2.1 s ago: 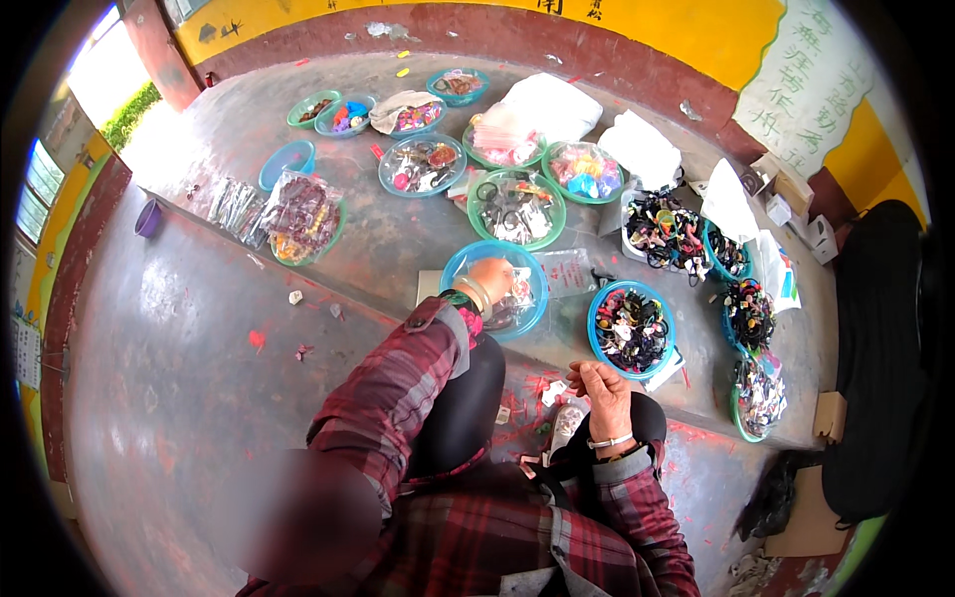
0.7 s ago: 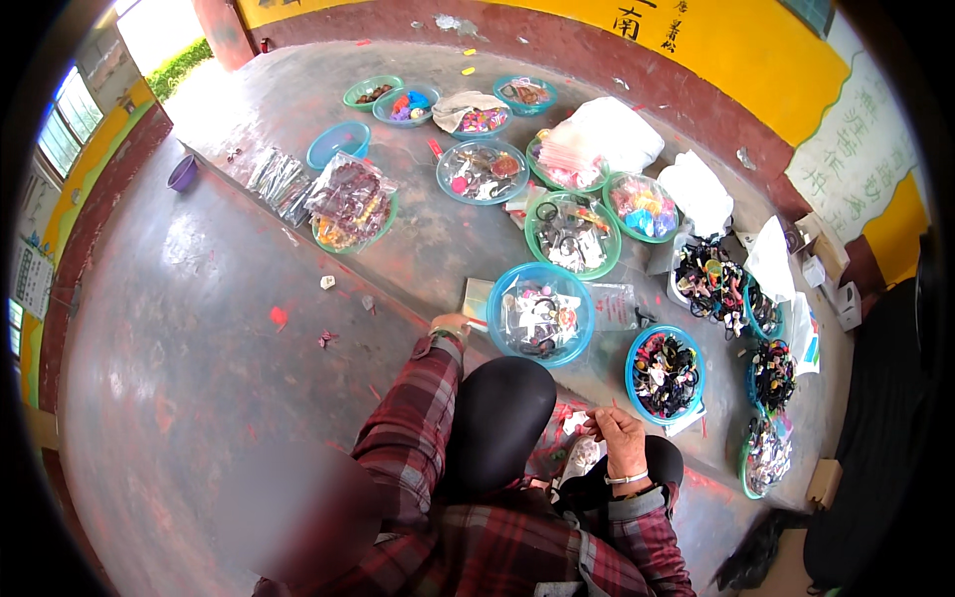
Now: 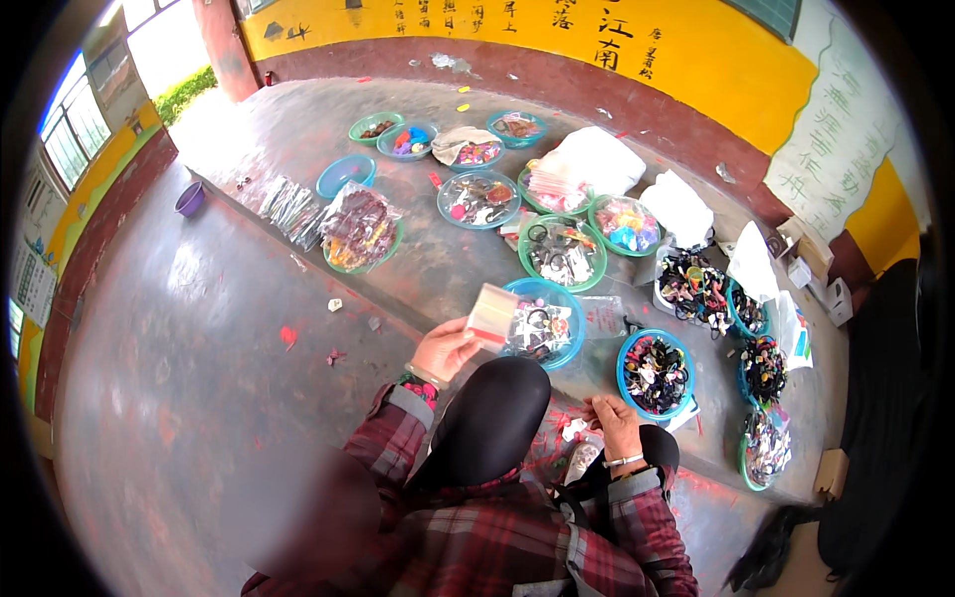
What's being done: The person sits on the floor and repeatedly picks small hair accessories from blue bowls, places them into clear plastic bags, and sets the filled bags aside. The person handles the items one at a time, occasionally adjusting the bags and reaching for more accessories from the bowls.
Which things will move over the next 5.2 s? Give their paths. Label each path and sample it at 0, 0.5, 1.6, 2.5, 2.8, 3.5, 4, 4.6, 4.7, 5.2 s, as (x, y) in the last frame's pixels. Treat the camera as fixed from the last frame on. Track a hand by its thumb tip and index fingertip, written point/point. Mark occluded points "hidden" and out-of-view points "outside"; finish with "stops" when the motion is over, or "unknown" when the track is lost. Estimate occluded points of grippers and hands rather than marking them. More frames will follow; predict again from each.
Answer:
stack of clear plastic bags with red stripe: (491, 316) (615, 404) (594, 424) (589, 430) stops
left hand: (467, 334)/(474, 321) (588, 413)/(587, 401) (597, 413)/(601, 414) (593, 422)/(596, 420) (592, 425)/(596, 422) (594, 421)/(600, 421) (591, 428)/(599, 421) (586, 430)/(595, 424) (586, 430)/(595, 423) (589, 438)/(599, 424)
right hand: (598, 400)/(587, 403) (628, 398)/(626, 383) (612, 399)/(612, 399) (614, 401)/(613, 402) (616, 402)/(616, 403) (614, 410)/(618, 402) (601, 412)/(603, 410) (607, 407)/(608, 410) (610, 406)/(612, 409) (625, 400)/(624, 403)

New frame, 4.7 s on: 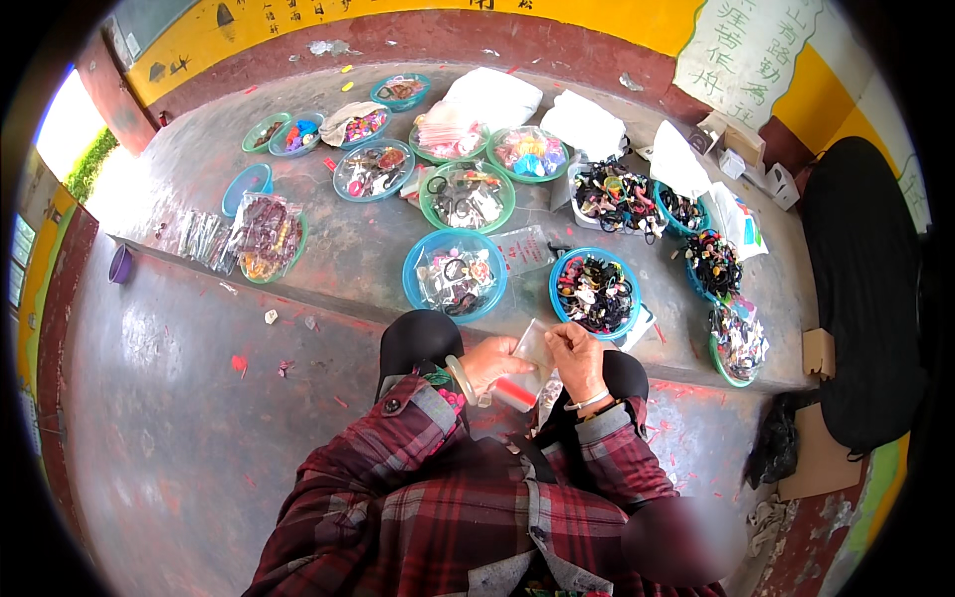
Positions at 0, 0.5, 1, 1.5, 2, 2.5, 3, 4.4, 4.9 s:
stack of clear plastic bags with red stripe: (524, 370) (525, 372) (527, 373) (497, 317) (406, 282) (426, 285) stops
single clear plastic bag: hidden (544, 345) (552, 344) (593, 303) (578, 297) (573, 298) (574, 301) (537, 322) (540, 320)
left hand: (529, 369)/(538, 360) (534, 377)/(542, 360) (533, 382)/(544, 364) (498, 332)/(505, 314) (407, 287)/(405, 280) (423, 293)/(416, 279) (415, 269)/(418, 276) (523, 332)/(527, 336) (527, 340)/(529, 343)
right hand: (548, 338)/(551, 341) (561, 329)/(562, 332) (575, 322)/(573, 326) (609, 311)/(601, 316) (591, 309)/(582, 316) (581, 310)/(574, 320) (580, 311)/(576, 321) (542, 341)/(538, 343) (547, 337)/(549, 338)

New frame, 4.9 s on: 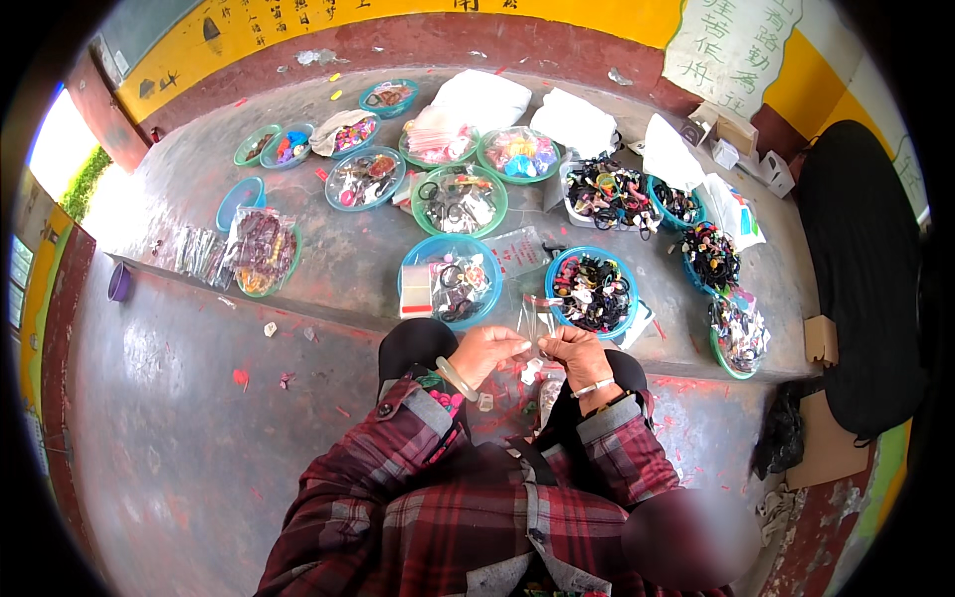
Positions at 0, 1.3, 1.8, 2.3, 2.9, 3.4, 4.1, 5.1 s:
left hand: (523, 344)/(526, 347) (528, 346)/(524, 346) (522, 335)/(531, 340) (515, 330)/(517, 329) (526, 340)/(527, 333) (525, 340)/(536, 337) (520, 351)/(524, 355) (518, 341)/(522, 338)
right hand: (544, 340)/(546, 341) (541, 343)/(544, 344) (538, 348)/(544, 343) (534, 350)/(533, 350) (540, 347)/(552, 349) (526, 356)/(537, 352) (542, 347)/(544, 330) (551, 334)/(551, 340)

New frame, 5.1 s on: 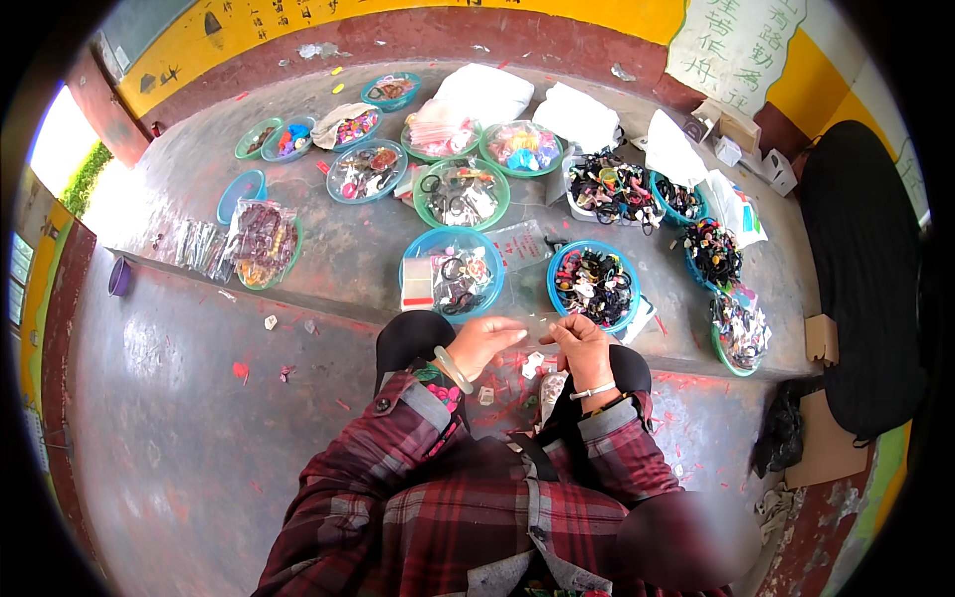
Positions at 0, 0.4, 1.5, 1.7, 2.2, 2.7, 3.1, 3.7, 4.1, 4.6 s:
single clear plastic bag: (534, 330) (534, 337) (526, 352) (527, 352) (532, 347) (522, 340) (530, 347) (520, 364) (516, 360) (512, 352)
left hand: (520, 334)/(523, 330) (517, 328)/(530, 325) (522, 336)/(539, 332) (520, 335)/(535, 330) (517, 328)/(530, 326) (508, 317)/(513, 322) (520, 332)/(521, 314) (521, 337)/(523, 330) (517, 332)/(513, 331) (509, 328)/(504, 329)
right hand: (553, 328)/(552, 333) (550, 332)/(537, 332) (548, 344)/(529, 348) (549, 341)/(529, 346) (554, 331)/(532, 337) (552, 335)/(537, 330) (547, 341)/(541, 332) (533, 366)/(525, 356) (534, 361)/(524, 344) (623, 300)/(620, 297)

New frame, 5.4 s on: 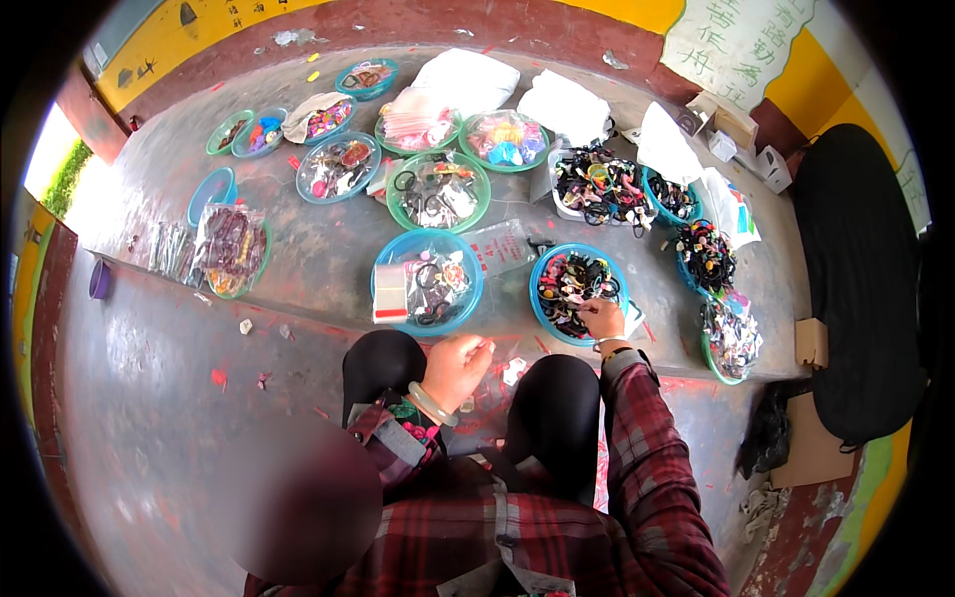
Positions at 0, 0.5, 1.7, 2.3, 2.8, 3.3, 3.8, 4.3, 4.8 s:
single clear plastic bag: (494, 370) (495, 368) (493, 363) (498, 359) (508, 358) stops
hair tie with white and pink ornament: hidden (608, 297) (559, 309) (597, 293) (551, 318) (539, 320) (538, 324) (537, 323) (549, 319)
left hand: (492, 349)/(485, 349) (493, 346)/(484, 347) (490, 340)/(482, 339) (492, 343)/(484, 345) (496, 350)/(491, 346) (506, 358)/(507, 354) stops
right hand: (582, 312)/(582, 306) (631, 287)/(624, 285) (571, 310)/(568, 302) (601, 301)/(596, 298) (559, 324)/(550, 316) (544, 326)/(540, 322) (544, 327)/(543, 323) (539, 330)/(539, 327) (556, 323)/(547, 320)

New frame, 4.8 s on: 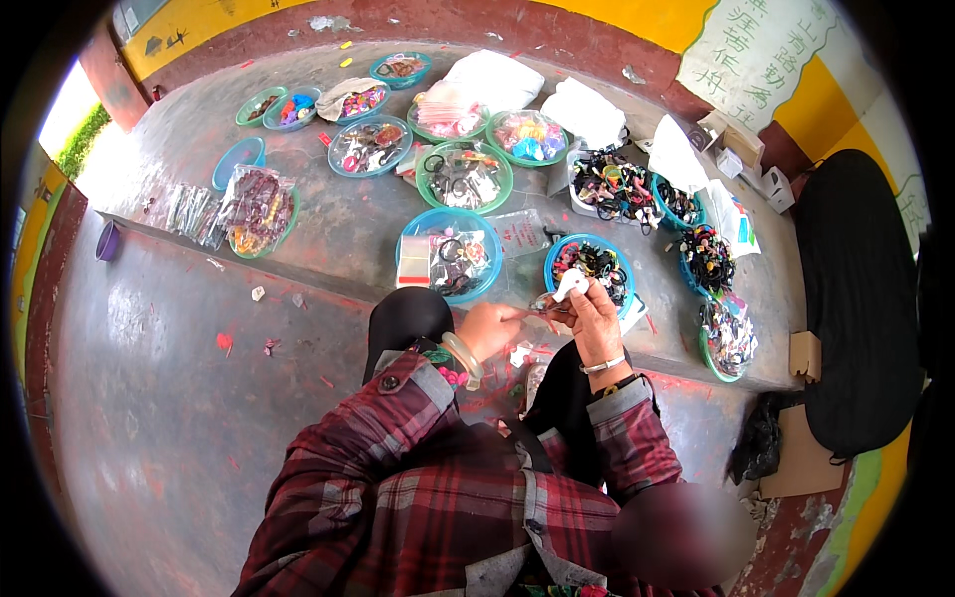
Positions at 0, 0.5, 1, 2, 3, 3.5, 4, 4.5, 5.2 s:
hair tie with white and pink ornament: (569, 285) (564, 290) (552, 295) (547, 302) (542, 309) (544, 311) (531, 327) (526, 331) (523, 332)
right hand: (575, 289)/(567, 287) (574, 295)/(564, 287) (558, 300)/(553, 298) (551, 307)/(552, 306) (547, 315)/(548, 313) (553, 316)/(557, 310) (549, 327)/(547, 318) (548, 332)/(540, 319) (545, 337)/(537, 324)

